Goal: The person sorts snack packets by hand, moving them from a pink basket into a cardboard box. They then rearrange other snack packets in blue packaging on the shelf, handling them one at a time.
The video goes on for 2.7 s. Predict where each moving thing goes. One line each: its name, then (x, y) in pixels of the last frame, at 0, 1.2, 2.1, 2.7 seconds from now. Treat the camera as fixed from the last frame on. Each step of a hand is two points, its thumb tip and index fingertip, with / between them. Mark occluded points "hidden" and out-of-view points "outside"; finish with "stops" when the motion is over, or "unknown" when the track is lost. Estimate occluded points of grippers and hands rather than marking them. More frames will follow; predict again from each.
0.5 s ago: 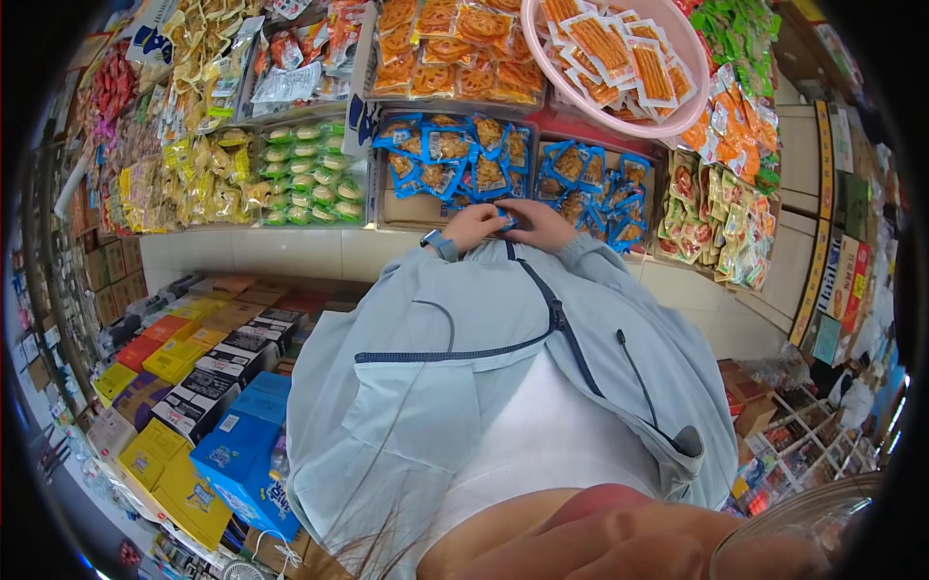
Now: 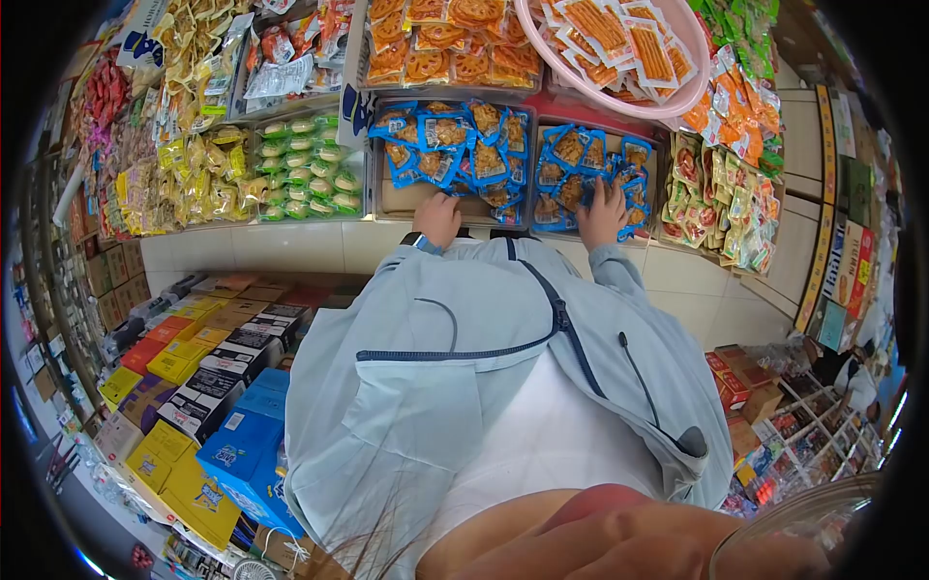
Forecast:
blue snack packet: (592, 193) (557, 199) (452, 166) (502, 158)
left hand: (456, 211)/(456, 200) (456, 203)/(463, 194) (400, 191)/(404, 183) (405, 191)/(409, 182)
right hand: (586, 206)/(600, 178) (563, 204)/(573, 190) (469, 177)/(462, 145) (509, 162)/(524, 145)

